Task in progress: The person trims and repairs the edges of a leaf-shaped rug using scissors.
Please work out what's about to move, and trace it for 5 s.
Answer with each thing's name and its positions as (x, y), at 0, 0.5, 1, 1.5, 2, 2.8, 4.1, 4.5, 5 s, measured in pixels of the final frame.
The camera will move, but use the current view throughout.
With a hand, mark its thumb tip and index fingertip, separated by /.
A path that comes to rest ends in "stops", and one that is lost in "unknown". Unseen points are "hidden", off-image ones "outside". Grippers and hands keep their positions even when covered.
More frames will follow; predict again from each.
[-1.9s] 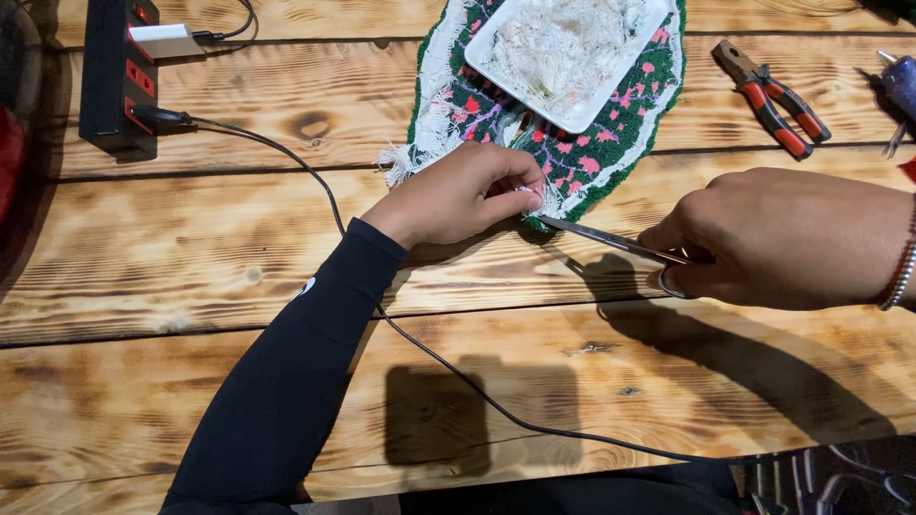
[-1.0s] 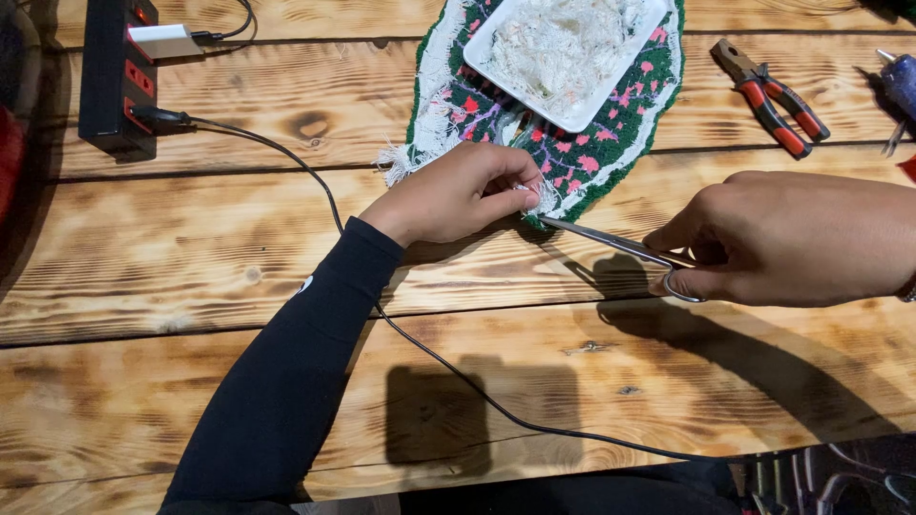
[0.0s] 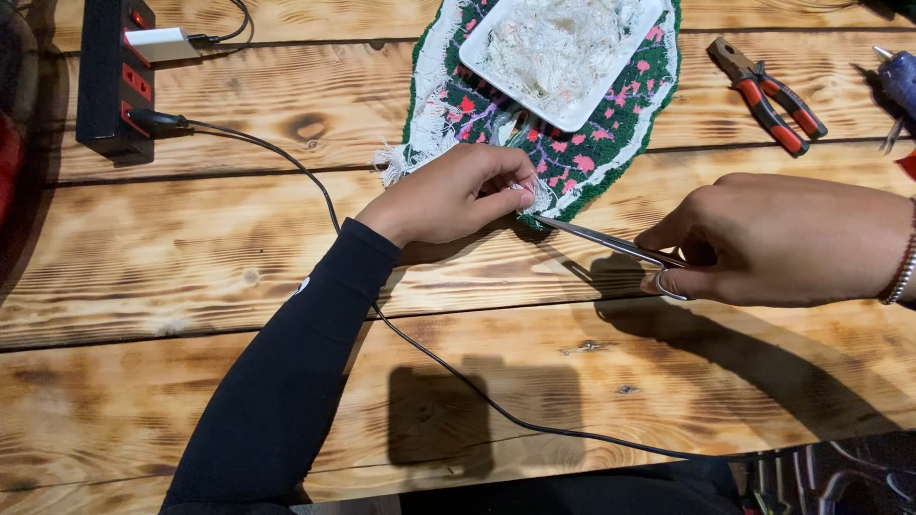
tuft of white threads: (535, 197) (536, 199) (538, 198) (536, 199) (534, 197) (536, 197) (536, 189) (539, 186) (539, 166)
left hand: (534, 198)/(520, 200) (535, 200)/(523, 201) (537, 202)/(527, 200) (535, 202)/(527, 200) (534, 199)/(527, 198) (536, 198)/(524, 199) (538, 192)/(531, 188) (540, 189)/(533, 188) (540, 173)/(531, 177)
right hand: (665, 285)/(643, 263) (657, 289)/(641, 271) (655, 289)/(639, 270) (662, 285)/(662, 270) (653, 281)/(646, 261) (647, 278)/(648, 258) (651, 285)/(635, 258) (641, 281)/(629, 262) (679, 293)/(660, 256)

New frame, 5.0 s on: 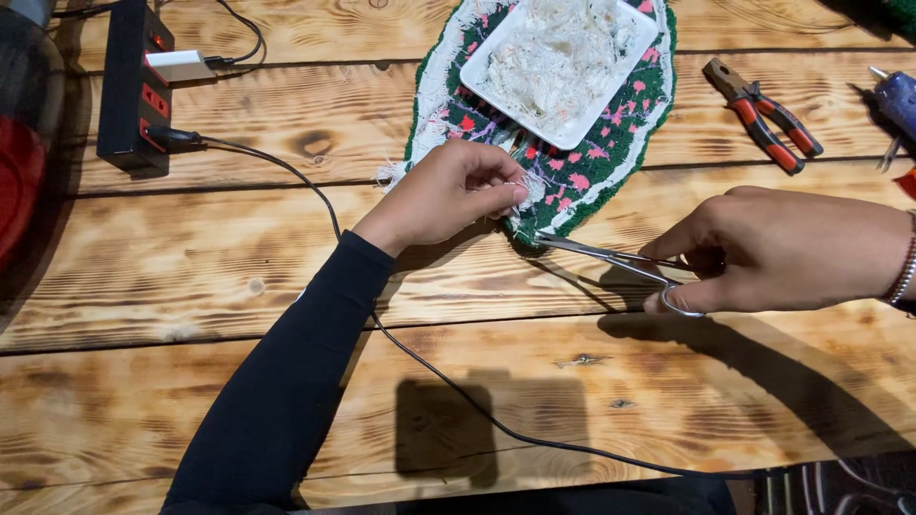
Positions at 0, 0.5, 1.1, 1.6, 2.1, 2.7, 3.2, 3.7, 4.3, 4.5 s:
long metal scissors: (618, 259) (658, 144) (663, 114) (635, 161) (637, 168) (633, 173) (635, 175) (666, 174) (643, 201) (640, 204)
tuft of white threads: (527, 187) (565, 110) hidden hidden hidden hidden hidden hidden hidden hidden
left hand: (527, 194)/(519, 197) (571, 97)/(557, 104) (580, 35)/(577, 28) (513, 223)/(516, 204) (520, 233)/(515, 227) (529, 235)/(528, 230) (541, 156)/(538, 155) (564, 77)/(561, 66) (535, 251)/(527, 238) (529, 258)/(527, 245)
right hand: (663, 311)/(647, 273) (697, 197)/(682, 161) (693, 157)/(705, 122) (671, 198)/(659, 179) (671, 210)/(653, 192) (669, 215)/(654, 204) (674, 220)/(660, 206) (697, 222)/(679, 211) (672, 255)/(660, 244) (670, 258)/(660, 244)

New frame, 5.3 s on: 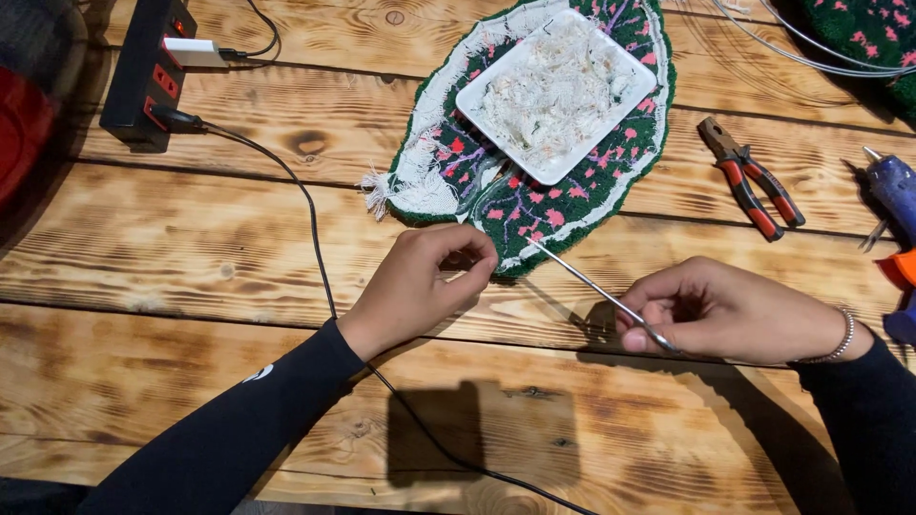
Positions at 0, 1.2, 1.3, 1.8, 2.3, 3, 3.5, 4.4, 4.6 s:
long metal scissors: (601, 293) (619, 301) (615, 306) (595, 305) (586, 307) (574, 318) (605, 281) (595, 290) (593, 289)
left hand: (492, 266)/(492, 263) (524, 216)/(521, 208) (511, 259)/(506, 247) (490, 271)/(487, 263) (495, 267)/(488, 260) (497, 269)/(491, 262) (510, 181)/(508, 184) (477, 265)/(494, 246) (483, 269)/(486, 259)
right hand: (633, 347)/(628, 339) (644, 350)/(644, 363) (647, 358)/(640, 364) (633, 326)/(637, 362) (623, 325)/(633, 362) (598, 344)/(628, 375) (657, 298)/(639, 348) (629, 314)/(625, 356) (624, 319)/(619, 356)

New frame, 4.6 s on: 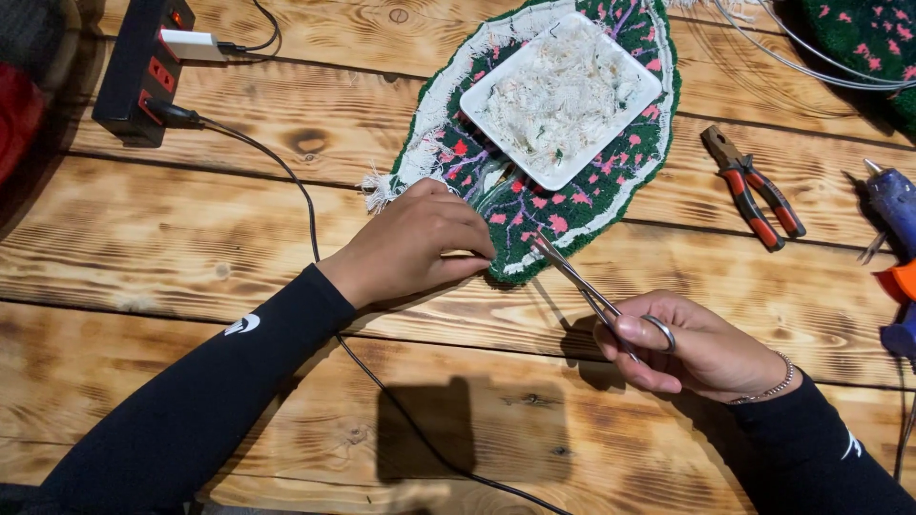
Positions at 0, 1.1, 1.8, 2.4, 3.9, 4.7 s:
long metal scissors: (591, 292) (582, 308) (573, 300) (572, 311) (536, 301) (540, 303)
left hand: (482, 271)/(485, 260) (494, 258)/(489, 252) (484, 269)/(484, 263) (489, 255)/(494, 248) (488, 245)/(476, 240) (491, 241)/(486, 238)
right hand: (621, 323)/(615, 359) (614, 358)/(618, 325) (596, 353)/(618, 319) (593, 367)/(625, 331) (552, 359)/(598, 349) (555, 366)/(596, 349)

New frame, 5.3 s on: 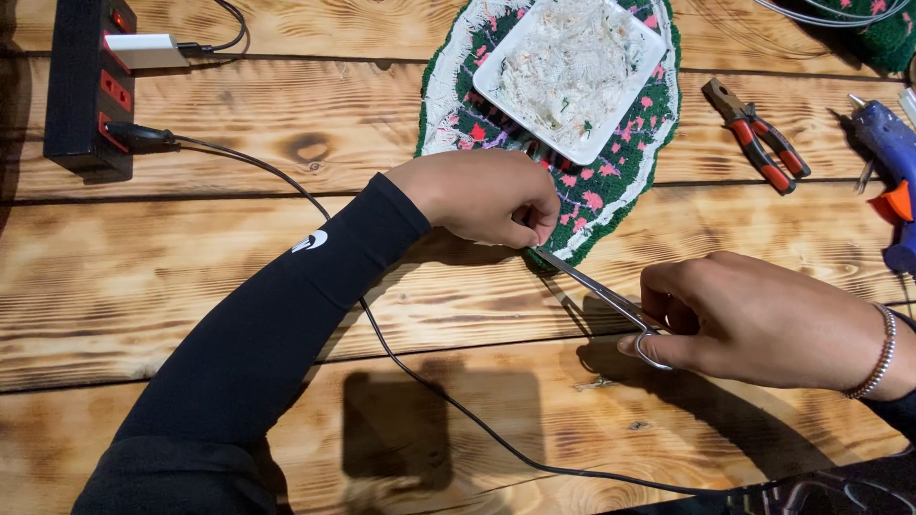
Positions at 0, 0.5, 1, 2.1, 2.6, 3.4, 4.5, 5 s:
long metal scissors: (603, 292) (603, 293) (606, 288) (611, 277) (613, 284) (606, 290) (594, 300) (587, 301)
right hand: (627, 354)/(663, 327) (631, 357)/(664, 325) (640, 348)/(678, 329) (647, 329)/(686, 304) (646, 333)/(693, 314) (634, 349)/(666, 318) (612, 364)/(646, 340) (595, 363)/(634, 345)

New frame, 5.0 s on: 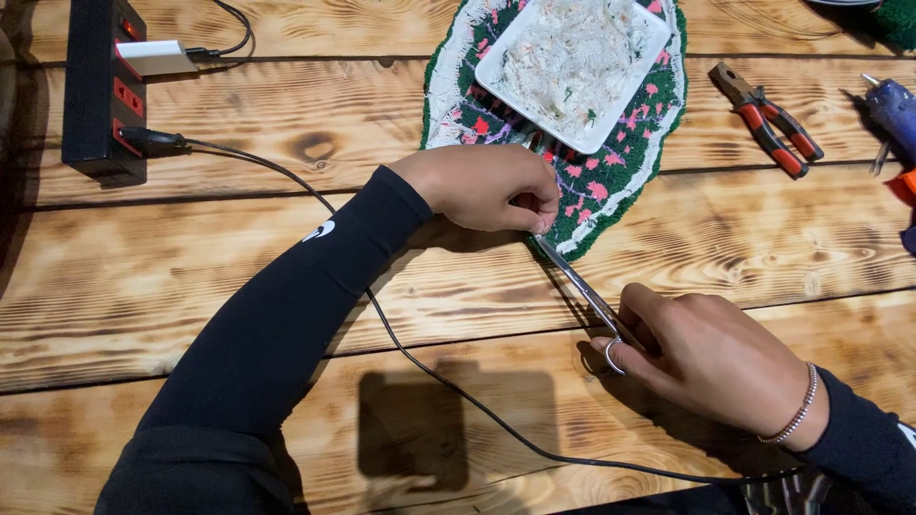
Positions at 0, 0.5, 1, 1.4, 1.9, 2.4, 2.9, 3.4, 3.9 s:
left hand: (542, 229)/(532, 226) (541, 230)/(531, 227) (535, 224)/(539, 224) (523, 226)/(539, 222) (528, 238)/(536, 232) (528, 234)/(529, 231) (538, 227)/(530, 222) stops

